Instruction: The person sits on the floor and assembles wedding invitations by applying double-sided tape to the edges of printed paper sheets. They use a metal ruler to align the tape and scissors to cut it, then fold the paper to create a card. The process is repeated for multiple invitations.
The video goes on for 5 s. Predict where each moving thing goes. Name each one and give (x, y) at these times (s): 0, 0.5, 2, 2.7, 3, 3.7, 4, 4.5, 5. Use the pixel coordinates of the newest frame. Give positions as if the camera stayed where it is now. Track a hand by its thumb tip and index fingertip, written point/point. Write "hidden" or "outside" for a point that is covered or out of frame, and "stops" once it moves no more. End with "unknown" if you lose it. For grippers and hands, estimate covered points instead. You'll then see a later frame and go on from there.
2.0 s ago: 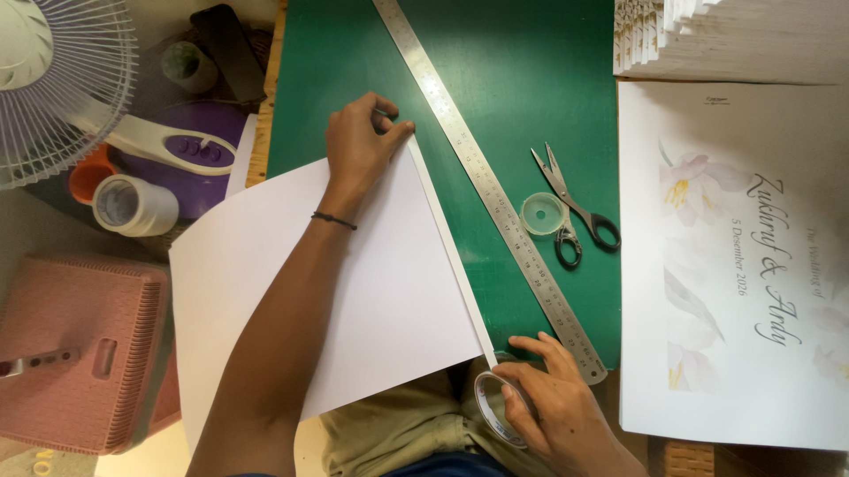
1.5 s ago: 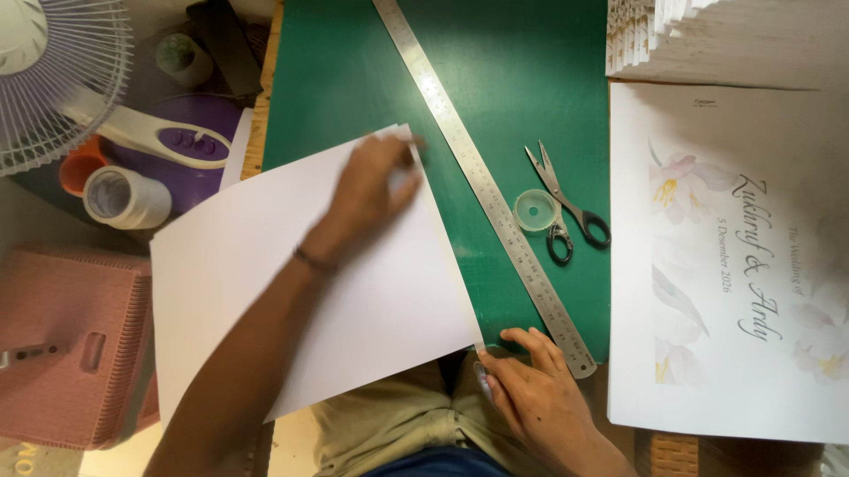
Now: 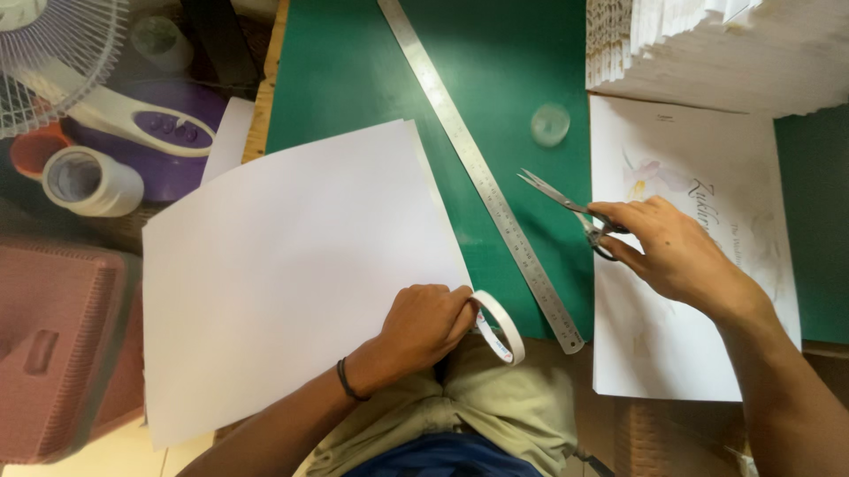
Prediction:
floral wedding invitation sheets: (305, 268) (293, 267) (314, 263) (319, 270) (322, 265) (320, 264) (321, 256) (317, 261) (299, 271)
white double-sided tape roll: (497, 327) (496, 314) (488, 327) (494, 374) (495, 368) (495, 366) (495, 359) (496, 360) (496, 327)
black-handled scissors: (578, 212) (530, 313) (551, 199) stops
left hand: (476, 302)/(464, 306) (477, 295)/(458, 302) (444, 269)/(445, 248) (394, 120)/(392, 120) (398, 116)/(396, 118) (399, 111)/(382, 91) (414, 144)/(415, 109) (476, 338)/(486, 313) (474, 307)/(464, 311)
right hand: (599, 249)/(589, 215) (586, 319)/(541, 294) (493, 365)/(484, 358) (497, 364)/(489, 342) (489, 360)/(483, 343) (492, 354)/(482, 338) (484, 354)/(476, 334) (507, 337)/(505, 321) (574, 233)/(566, 195)

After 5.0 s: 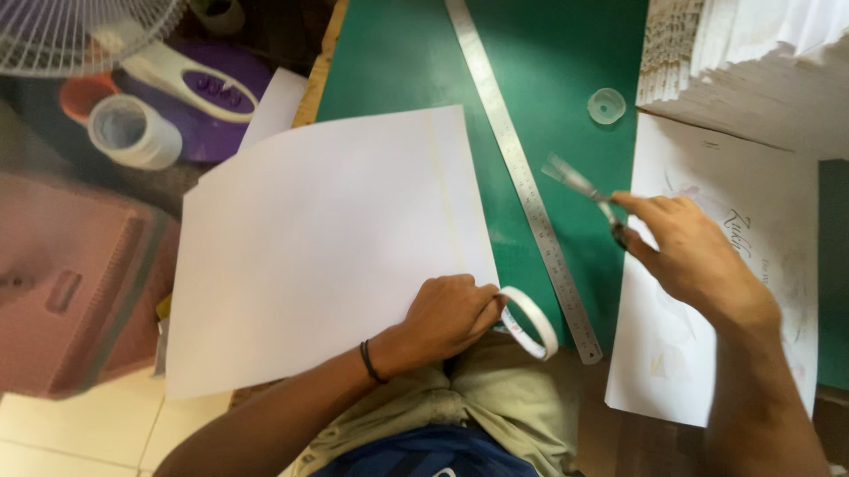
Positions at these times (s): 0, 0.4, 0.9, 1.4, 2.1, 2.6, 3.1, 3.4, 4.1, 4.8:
floral wedding invitation sheets: (334, 245) (324, 238) (336, 248) (336, 249) (362, 237) (362, 227) (353, 255) (345, 266) (351, 269) (499, 385)
white double-sided tape roll: (528, 323) (525, 313) (510, 405) (600, 135) (604, 107) stops
black-handled scissors: (600, 199) (550, 311) (583, 193) stops
left hand: (503, 302)/(491, 306) (505, 290)/(484, 294) (494, 371)/(493, 353) (487, 314)/(474, 251) (241, 213)/(267, 201) (176, 264)/(195, 262) (107, 331)/(137, 346) (152, 233)/(127, 207) (173, 241)/(134, 177) (226, 209)/(251, 151)
right hand: (614, 241)/(610, 202) (610, 316)/(571, 293) (587, 230)/(604, 208) (589, 175)/(583, 158) (530, 255)/(537, 223) outside (454, 313)/(418, 323) (409, 350)/(382, 342) (429, 327)/(412, 312) (760, 383)/(715, 324)

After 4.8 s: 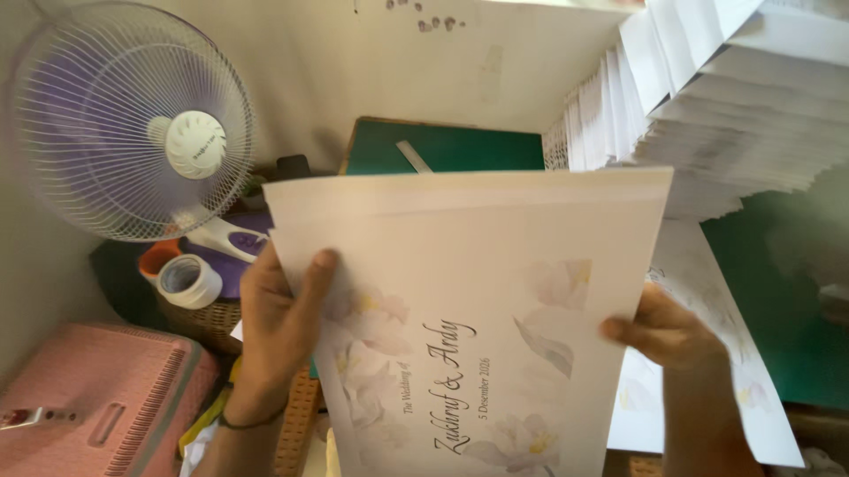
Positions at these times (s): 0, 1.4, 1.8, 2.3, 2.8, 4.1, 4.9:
floral wedding invitation sheets: (467, 338) (417, 328) (419, 334) (429, 321) (433, 321) (428, 330) (428, 319)
left hand: (332, 255)/(337, 235) (285, 195)/(296, 207) (323, 241)/(325, 250) (373, 229)/(366, 215) (379, 245)/(376, 225) (376, 258)/(351, 235) (379, 258)/(353, 236)
right hand: (613, 321)/(584, 297) (498, 185)/(502, 194) (456, 216)/(458, 210) (400, 229)/(391, 223) (400, 240)/(404, 232) (354, 224)/(357, 215) (386, 222)/(388, 221)

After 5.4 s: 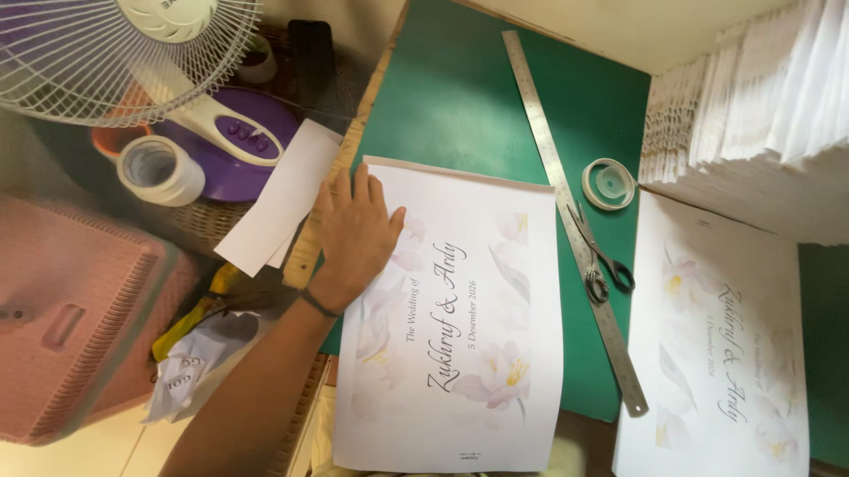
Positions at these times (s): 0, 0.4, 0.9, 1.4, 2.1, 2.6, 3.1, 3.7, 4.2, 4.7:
floral wedding invitation sheets: (451, 315) (445, 317) (441, 324) (439, 320) (429, 295) (441, 313) (447, 312) stops
left hand: (401, 211)/(370, 179) (394, 201)/(371, 169) (391, 206)/(388, 170) (400, 200)/(352, 161) (366, 191)/(361, 172) (368, 200)/(360, 187) (412, 169)/(409, 163) (386, 204)/(366, 169) (386, 217)/(360, 180) (395, 218)/(361, 178)
right hand: (605, 306)/(614, 289) (613, 281)/(629, 247) (421, 200)/(425, 188) (455, 230)/(469, 203) (465, 434)/(438, 404) (476, 142)/(487, 114) (433, 177)/(423, 164) (517, 187)/(520, 185) (393, 204)/(376, 179) (366, 150)/(365, 145)

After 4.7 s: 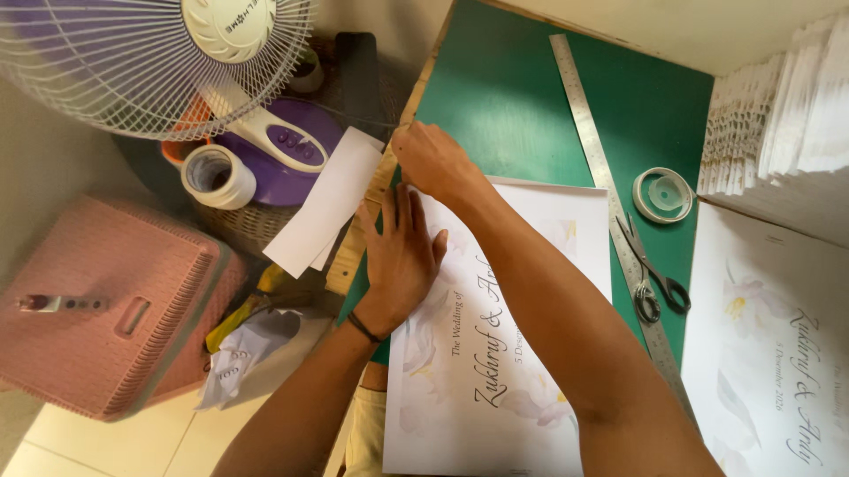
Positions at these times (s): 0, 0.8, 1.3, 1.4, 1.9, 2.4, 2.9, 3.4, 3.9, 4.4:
floral wedding invitation sheets: (501, 325) (501, 327) (497, 337) (501, 339) (497, 331) (492, 333) (494, 331) (476, 281) (492, 250) (490, 248)
long steel ruler: (613, 212) (613, 212) (613, 212) (613, 212) (613, 212) (613, 212) (613, 212) (595, 246) (521, 247) (518, 241)
left hand: (445, 231)/(412, 190) (444, 230)/(410, 191) (452, 232)/(411, 199) (452, 227)/(413, 201) (439, 210)/(409, 184) (438, 221)/(429, 184) (448, 223)/(424, 169) (494, 185)/(481, 140) (524, 177)/(495, 130) (517, 172)/(497, 124)
right hand: (415, 160)/(414, 154) (441, 192)/(439, 181) (701, 298)/(722, 278) (713, 309)/(738, 287) (535, 210)/(552, 183) (533, 197)/(542, 202) (570, 416)/(578, 369) (621, 455)/(615, 387) (523, 414)/(540, 371) (527, 407)/(547, 353)

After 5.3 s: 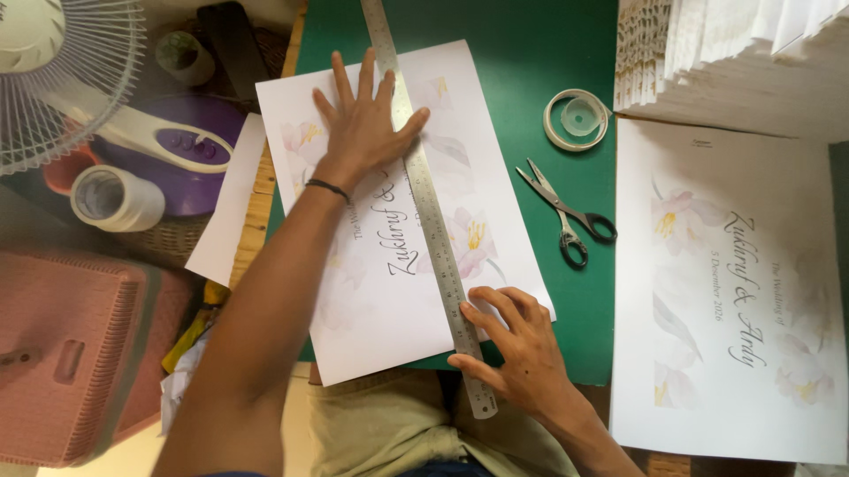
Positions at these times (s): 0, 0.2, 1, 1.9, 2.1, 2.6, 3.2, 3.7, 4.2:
floral wedding invitation sheets: (401, 205) (406, 211) (404, 219) (411, 225) (410, 215) (408, 219) (376, 229) stops
long steel ruler: (427, 205) (426, 201) (432, 209) (425, 211) (421, 233) (510, 363) (424, 209) (421, 202) (420, 201)
small clear plastic cap: (580, 117) (580, 117) (580, 117) (580, 117) (580, 117) (580, 117) hidden hidden (424, 99)
left hand: (427, 128)/(390, 81) (427, 219)/(400, 118) (428, 224)/(405, 127) (437, 218)/(389, 125) (403, 170)/(372, 118) (387, 159)/(360, 112) (442, 245)/(419, 160) (451, 259)/(425, 168) (447, 255)/(413, 164)
right hand: (453, 361)/(467, 308) (456, 354)/(468, 307) (526, 217)/(508, 206) (481, 410)/(485, 371) (491, 466)/(482, 384) (513, 362)/(515, 337) (552, 129)/(564, 107) (567, 141)/(577, 123) (432, 113)/(417, 110)

